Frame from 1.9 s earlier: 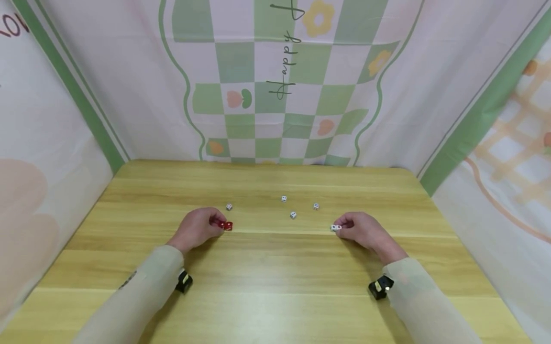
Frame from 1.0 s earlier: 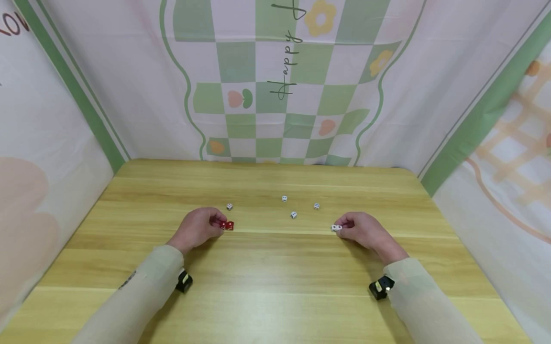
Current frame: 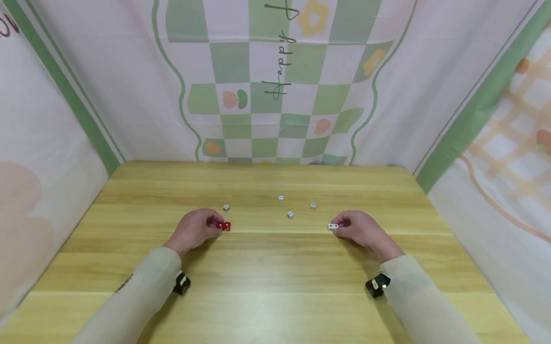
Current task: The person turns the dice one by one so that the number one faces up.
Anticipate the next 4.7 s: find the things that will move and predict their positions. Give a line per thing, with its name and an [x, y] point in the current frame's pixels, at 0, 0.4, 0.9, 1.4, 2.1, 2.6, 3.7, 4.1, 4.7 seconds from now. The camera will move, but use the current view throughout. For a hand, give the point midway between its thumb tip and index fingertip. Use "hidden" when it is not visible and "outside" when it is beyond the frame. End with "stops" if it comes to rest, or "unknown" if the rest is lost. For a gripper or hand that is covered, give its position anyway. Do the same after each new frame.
white die: [290, 214] [290, 214] [290, 214] [290, 214] [290, 214] [290, 215] [279, 228] [279, 234] [278, 233]
right hand: [344, 229] [343, 229] [343, 229] [344, 228] [308, 216] [300, 216] [288, 230] [285, 237] [285, 237]

